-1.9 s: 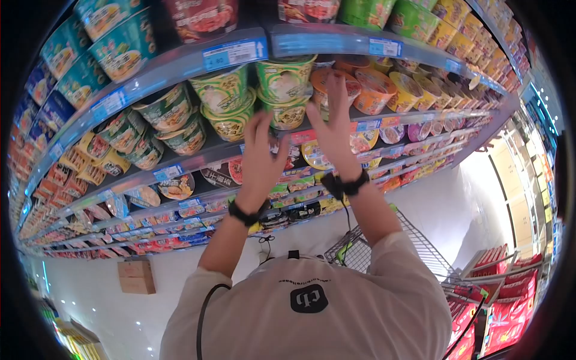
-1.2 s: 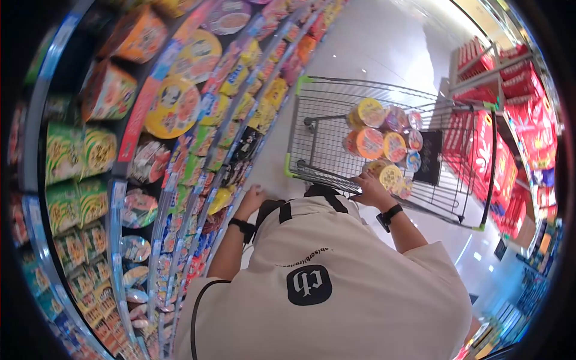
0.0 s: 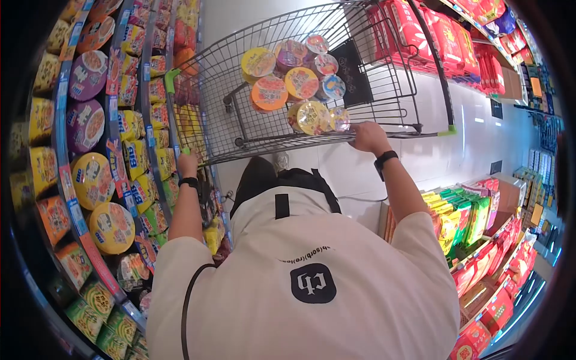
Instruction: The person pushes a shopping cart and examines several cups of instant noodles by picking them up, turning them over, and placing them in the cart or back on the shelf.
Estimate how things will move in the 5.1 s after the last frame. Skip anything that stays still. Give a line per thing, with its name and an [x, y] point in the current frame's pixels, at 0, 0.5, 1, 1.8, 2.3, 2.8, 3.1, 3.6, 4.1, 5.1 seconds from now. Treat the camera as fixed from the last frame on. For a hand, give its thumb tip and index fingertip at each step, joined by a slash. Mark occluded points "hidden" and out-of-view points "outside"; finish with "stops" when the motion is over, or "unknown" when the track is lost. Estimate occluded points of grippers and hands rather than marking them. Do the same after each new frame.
wire shopping cart with green corners: [306, 83] [281, 53] [259, 35] [214, 40] stops
orange instant noodle cup: [269, 94] [269, 94] [269, 94] [269, 94] [257, 59] [254, 58] [248, 54] [236, 54] [241, 83] [174, 163]
left hand: [194, 148]/[192, 159] [180, 114]/[175, 125] [176, 95]/[172, 99] [176, 48]/[168, 46] [238, 38]/[236, 49] [238, 32]/[243, 37] [223, 26]/[229, 29] [178, 34]/[189, 33] [190, 70]/[198, 64] [161, 220]/[150, 213]
right hand: [353, 140]/[353, 131] [337, 112]/[343, 107] [324, 85]/[331, 80] outside [256, 24]/[260, 27] [252, 25]/[256, 25] [242, 7]/[245, 6] [216, 13]/[211, 16] [225, 18]/[210, 33] [175, 206]/[127, 179]

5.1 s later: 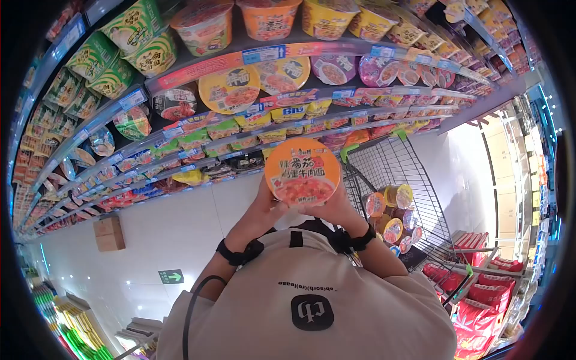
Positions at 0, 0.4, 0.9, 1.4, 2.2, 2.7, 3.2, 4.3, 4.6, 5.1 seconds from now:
orange instant noodle cup: [302, 174] [295, 161] [313, 144] [321, 141] [315, 146] [313, 150] [303, 148] [275, 157] [249, 158] [206, 167]
left hand: [288, 199]/[278, 170] [297, 180]/[273, 147] [322, 171]/[278, 133] [314, 158]/[281, 133] [316, 166]/[282, 134] [309, 163]/[288, 143] [289, 160]/[274, 142] [268, 163]/[258, 145] [250, 167]/[243, 152] [208, 171]/[201, 163]
right hand: [299, 210]/[322, 156] [306, 165]/[315, 140] [319, 152]/[336, 121] [330, 146]/[340, 125] [325, 161]/[342, 125] [327, 160]/[333, 131] [326, 164]/[339, 127] [282, 175]/[307, 137] [253, 175]/[283, 141] [214, 180]/[227, 134]

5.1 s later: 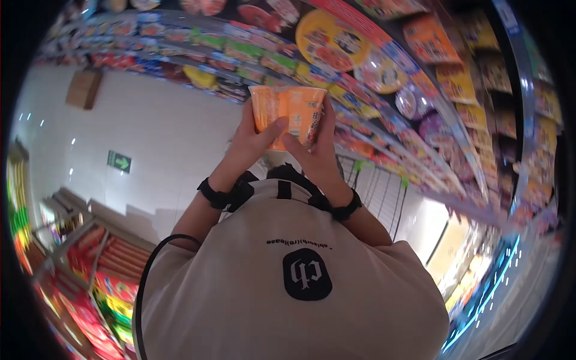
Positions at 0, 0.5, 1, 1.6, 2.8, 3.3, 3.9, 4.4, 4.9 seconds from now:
orange instant noodle cup: [288, 116] [255, 154] [279, 157] [302, 158] [296, 135] [308, 150] [296, 125] [336, 118] [332, 118]
left hand: [283, 119]/[267, 97] [245, 167]/[231, 145] [249, 185]/[246, 153] [308, 183]/[260, 145] [278, 137]/[253, 109] [295, 161]/[260, 122] [283, 142]/[250, 119] [310, 148]/[316, 73] [309, 166]/[320, 102]
right hand: [287, 137]/[325, 97] [280, 167]/[274, 108] [305, 189]/[303, 111] [318, 177]/[341, 111] [325, 147]/[316, 98] [320, 141]/[303, 98] [327, 130]/[320, 94] [348, 132]/[359, 93] [308, 163]/[367, 117]

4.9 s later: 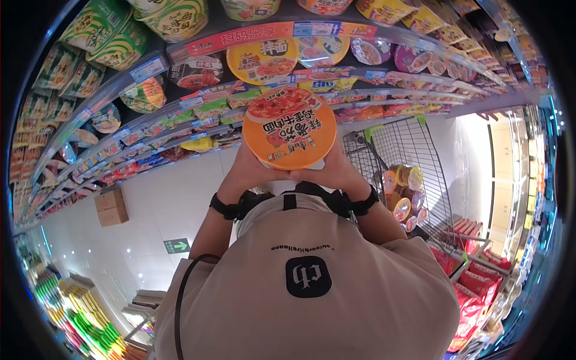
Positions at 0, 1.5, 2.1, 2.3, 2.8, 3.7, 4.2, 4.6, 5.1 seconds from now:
orange instant noodle cup: [289, 129] [318, 96] [244, 114] [233, 128] [219, 137] [210, 135] [237, 147] [242, 143] [243, 140]
orange instant noodle cup: [251, 8] [251, 8] [251, 8] outside outside [290, 68] [303, 108] [315, 108] [321, 108]
left hand: [295, 179]/[275, 121] [319, 144]/[268, 85] [196, 118]/[233, 96] [179, 130]/[226, 103] [170, 144]/[206, 115] [161, 136]/[197, 105] [183, 135]/[236, 110] [202, 161]/[232, 128] [194, 151]/[231, 119]
right hand: [292, 177]/[316, 106] [323, 143]/[335, 78] [282, 24]/outside [244, 5]/outside [234, 2]/outside [306, 99]/[342, 25] [350, 91]/[322, 60] [363, 103]/[323, 92] [358, 96]/[318, 88]

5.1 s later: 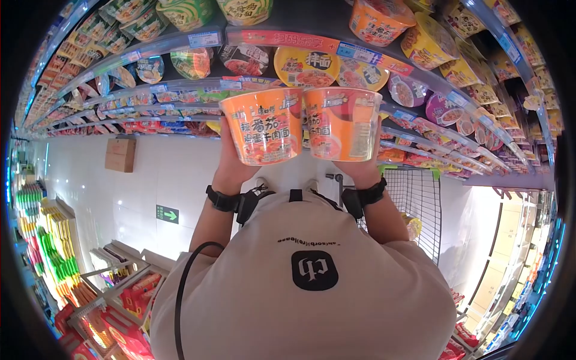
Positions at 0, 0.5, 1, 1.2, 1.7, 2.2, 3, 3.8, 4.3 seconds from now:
orange instant noodle cup: [263, 125] [255, 119] [261, 116] [262, 118] [259, 121] [257, 121] [233, 129] [246, 121] [319, 26]
orange instant noodle cup: [341, 123] [323, 116] [336, 110] [336, 112] [331, 115] [325, 111] outside outside outside
left hand: [218, 119]/[259, 104] [214, 117]/[251, 103] [224, 111]/[262, 100] [225, 112]/[262, 101] [243, 131]/[245, 110] [225, 122]/[251, 111] [209, 132]/[225, 117] [209, 129]/[235, 112] [261, 77]/[277, 66]
right hand: [375, 120]/[343, 104] [350, 120]/[331, 108] [366, 116]/[334, 102] [363, 121]/[334, 109] [332, 124]/[340, 104] [331, 122]/[338, 102] [305, 14]/outside [283, 80]/[309, 35] [315, 49]/[364, 3]

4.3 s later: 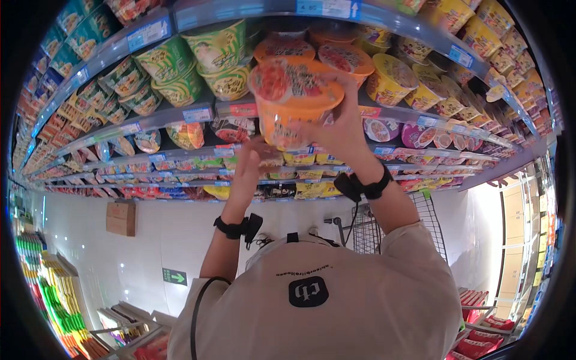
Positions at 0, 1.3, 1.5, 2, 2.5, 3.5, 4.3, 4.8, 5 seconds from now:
orange instant noodle cup: [293, 101] [282, 38] [286, 34] stops
orange instant noodle cup: hidden hidden hidden [389, 253] [389, 253] [389, 254] [401, 256] [422, 277] [429, 285]
left hand: [253, 151]/[264, 138] [243, 259]/[245, 261] [246, 263]/[245, 263] [243, 254]/[241, 258] [297, 220]/[296, 222] [394, 245]/[390, 240] [413, 249]/[408, 246] [430, 266]/[421, 269] [430, 292]/[435, 269]
right hand: [293, 127]/[325, 76] [279, 35]/[308, 16] [301, 47]/[336, 23] [362, 241]/[368, 236] [386, 296]/[391, 295] [395, 261]/[387, 261] [409, 265]/[402, 265] [420, 288]/[441, 283] [439, 294]/[441, 284]

